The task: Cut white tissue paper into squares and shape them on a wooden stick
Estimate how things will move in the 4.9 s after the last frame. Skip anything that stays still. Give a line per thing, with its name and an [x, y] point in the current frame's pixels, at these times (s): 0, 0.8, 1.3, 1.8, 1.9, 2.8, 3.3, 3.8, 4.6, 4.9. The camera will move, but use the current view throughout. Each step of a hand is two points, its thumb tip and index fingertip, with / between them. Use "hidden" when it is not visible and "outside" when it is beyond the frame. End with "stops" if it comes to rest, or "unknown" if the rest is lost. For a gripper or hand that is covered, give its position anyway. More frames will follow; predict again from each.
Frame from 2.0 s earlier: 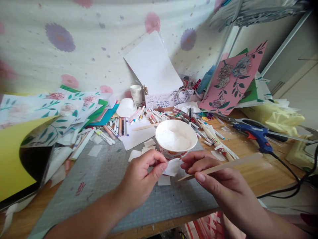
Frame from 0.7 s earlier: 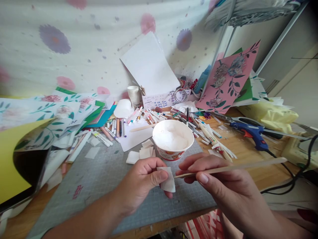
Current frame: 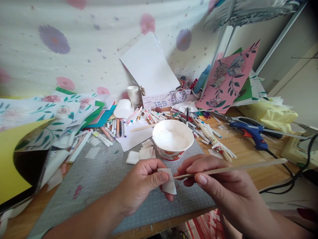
wooden stick: [230, 169] [229, 170] [228, 169] [227, 168] [227, 168] [227, 171] [233, 171] [227, 174] [231, 136] [230, 122]
white tissue paper square: [168, 182] [167, 181] [167, 182] [167, 182] [167, 182] [167, 181] [168, 177] [172, 176] [166, 164] [164, 162]
left hand: [171, 173]/[169, 183] [171, 172]/[167, 183] [170, 171]/[168, 182] [170, 173]/[169, 183] [171, 173]/[168, 183] [171, 173]/[169, 181] [162, 165]/[156, 176] [174, 185]/[169, 187] [163, 167]/[161, 172] [160, 161]/[157, 170]
right hand: [194, 177]/[187, 179] [195, 179]/[188, 180] [194, 179]/[187, 181] [194, 180]/[188, 190] [193, 179]/[187, 190] [191, 182]/[186, 189] [195, 180]/[190, 190] [191, 183]/[186, 192] [205, 143]/[202, 144] [200, 127]/[195, 129]

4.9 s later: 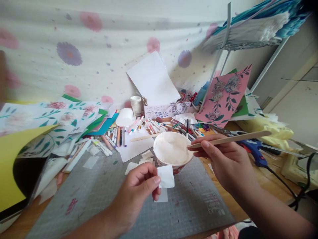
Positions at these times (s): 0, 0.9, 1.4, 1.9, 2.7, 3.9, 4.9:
wooden stick: [229, 140] [214, 177] [214, 179] [214, 175] [215, 181] [221, 186] [229, 160]
white tissue paper square: [165, 177] [168, 186] [168, 186] [169, 186] [169, 185] [169, 186] [170, 181]
left hand: [161, 175]/[158, 185] [176, 194]/[168, 197] [176, 193]/[170, 197] [176, 193]/[170, 196] [175, 191]/[171, 196] [171, 186]/[165, 195] [168, 186]/[164, 194]
right hand: [201, 142]/[196, 144] [187, 184]/[181, 186] [188, 186]/[182, 192] [191, 183]/[183, 186] [186, 189]/[179, 192] [186, 188]/[178, 190] [195, 160]/[188, 160]

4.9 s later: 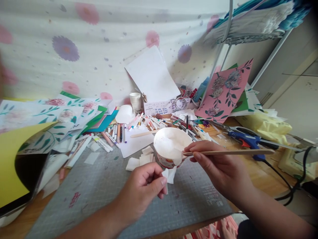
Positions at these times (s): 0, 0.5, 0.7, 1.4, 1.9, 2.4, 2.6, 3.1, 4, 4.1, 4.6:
wooden stick: [228, 153] [223, 146] [221, 175] [216, 172] [224, 177] [221, 178] [216, 176] [214, 174] [220, 158] [220, 144] [210, 128]
white tissue paper square: [170, 175] [166, 181] [165, 181] [166, 190] [167, 192] [167, 189] [166, 185] [167, 188] [166, 171] [163, 171] [164, 141]
left hand: [169, 179]/[164, 186] [162, 178]/[157, 187] [164, 181]/[158, 188] [174, 189]/[167, 183] [173, 188]/[170, 193] [170, 180]/[171, 191] [168, 176]/[172, 185] [161, 170]/[171, 169] [162, 174]/[159, 184] [162, 173]/[159, 182] [162, 141]/[158, 146]
right hand: [195, 154]/[188, 154] [195, 147]/[190, 148] [189, 177]/[183, 179] [195, 178]/[189, 183] [194, 185]/[187, 189] [190, 186]/[186, 194] [185, 185]/[181, 191] [186, 182]/[179, 190] [186, 162]/[182, 167] [191, 149]/[188, 154] [195, 134]/[192, 137]

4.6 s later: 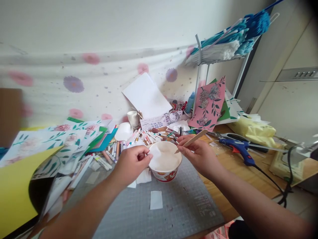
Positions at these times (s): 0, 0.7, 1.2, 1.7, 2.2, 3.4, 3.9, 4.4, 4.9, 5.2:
wooden stick: [191, 141] [216, 173] [194, 183] [187, 184] [186, 186] [187, 186] [187, 187] [189, 188] stops
white tissue paper square: [156, 200] [157, 202] [156, 205] [155, 202] [158, 212] [153, 214] [154, 215] stops
left hand: [152, 156]/[150, 161] [155, 210]/[160, 206] [157, 198]/[157, 201] [157, 202]/[156, 208] [159, 208]/[156, 214] [156, 202]/[155, 211] [158, 204]/[156, 211] [159, 205]/[158, 212] [160, 209]/[157, 213] [160, 210]/[152, 208]
right hand: [180, 147]/[177, 150] [191, 182]/[187, 184] [179, 195]/[175, 199] [172, 196]/[167, 199] [169, 197]/[163, 199] [168, 197]/[162, 199] [168, 200]/[162, 201] [169, 202]/[163, 205] stops

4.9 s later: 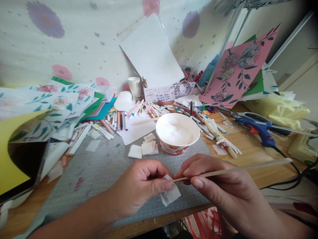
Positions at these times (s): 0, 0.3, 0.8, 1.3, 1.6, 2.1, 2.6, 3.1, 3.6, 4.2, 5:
wooden stick: [231, 171] [229, 168] [223, 163] [231, 175] [226, 168] [226, 165] [231, 172] [222, 171] [223, 168] [223, 167] [224, 163]
white tissue paper square: [170, 191] [170, 191] [172, 188] [170, 184] [168, 179] [170, 179] [166, 179] [164, 175] [163, 173] stops
left hand: [175, 184]/[169, 186] [177, 185]/[164, 181] [176, 185]/[166, 178] [174, 179]/[167, 193] [172, 176]/[168, 190] [171, 185]/[175, 162] [171, 179]/[168, 179] [168, 173]/[167, 177] [165, 172]/[165, 175] [167, 171]/[166, 174] [164, 178]/[156, 167]
right hand: [190, 181]/[185, 185] [191, 180]/[185, 183] [192, 176]/[186, 184] [186, 183]/[177, 187] [186, 178]/[178, 183] [194, 175]/[187, 184] [192, 182]/[184, 187] [186, 180]/[179, 183] [188, 176]/[183, 183] [187, 175]/[182, 182] [188, 172]/[181, 178]

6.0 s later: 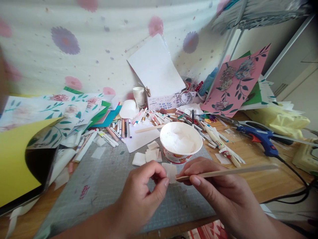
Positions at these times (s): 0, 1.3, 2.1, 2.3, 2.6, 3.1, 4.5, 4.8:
wooden stick: [226, 173] [211, 157] [237, 132] [231, 127] [256, 151] [240, 187] [226, 173] [221, 176]
white tissue paper square: [169, 173] [169, 167] [158, 156] [160, 160] [164, 163] [175, 179] [172, 187] [171, 185]
left hand: [167, 178]/[166, 185] [165, 181]/[173, 184] [156, 166]/[159, 169] [158, 167]/[159, 173] [162, 175]/[162, 173] [172, 180]/[170, 182] [176, 190]/[172, 184] [173, 190]/[172, 182]
right hand: [192, 178]/[183, 182] [185, 168]/[181, 174] [205, 138]/[198, 140] [202, 132]/[198, 134] [206, 149]/[200, 150] [196, 190]/[190, 195] [194, 182]/[190, 189] [191, 184]/[185, 186]

